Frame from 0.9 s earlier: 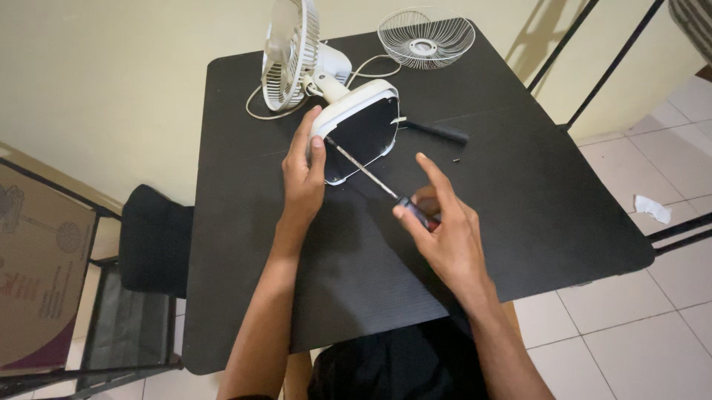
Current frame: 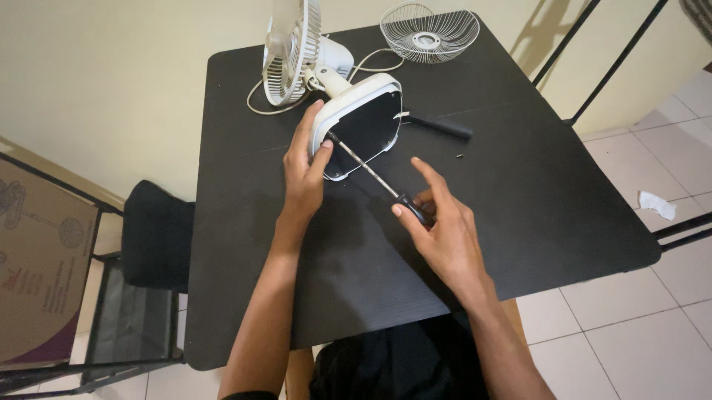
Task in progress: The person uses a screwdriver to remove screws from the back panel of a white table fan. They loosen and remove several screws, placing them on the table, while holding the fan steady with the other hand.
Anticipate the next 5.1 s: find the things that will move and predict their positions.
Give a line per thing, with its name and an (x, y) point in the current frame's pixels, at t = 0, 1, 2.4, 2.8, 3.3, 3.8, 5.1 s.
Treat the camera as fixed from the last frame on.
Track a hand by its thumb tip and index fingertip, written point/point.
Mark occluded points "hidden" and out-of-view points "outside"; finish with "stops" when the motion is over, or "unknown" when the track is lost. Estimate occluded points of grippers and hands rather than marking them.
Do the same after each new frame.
screwdriver with black and red handle: (397, 196) (398, 195) (397, 194) (394, 198) (386, 200) (386, 211) (363, 223)
left hand: (326, 140)/(316, 101) (328, 140)/(318, 102) (329, 137)/(316, 101) (330, 136)/(315, 101) (329, 134)/(315, 99) (334, 134)/(316, 97) (235, 126)/(240, 103)
right hand: (397, 210)/(418, 160) (402, 199)/(416, 159) (413, 209)/(421, 163) (403, 209)/(407, 169) (389, 221)/(397, 170) (387, 230)/(386, 218) (313, 284)/(296, 262)

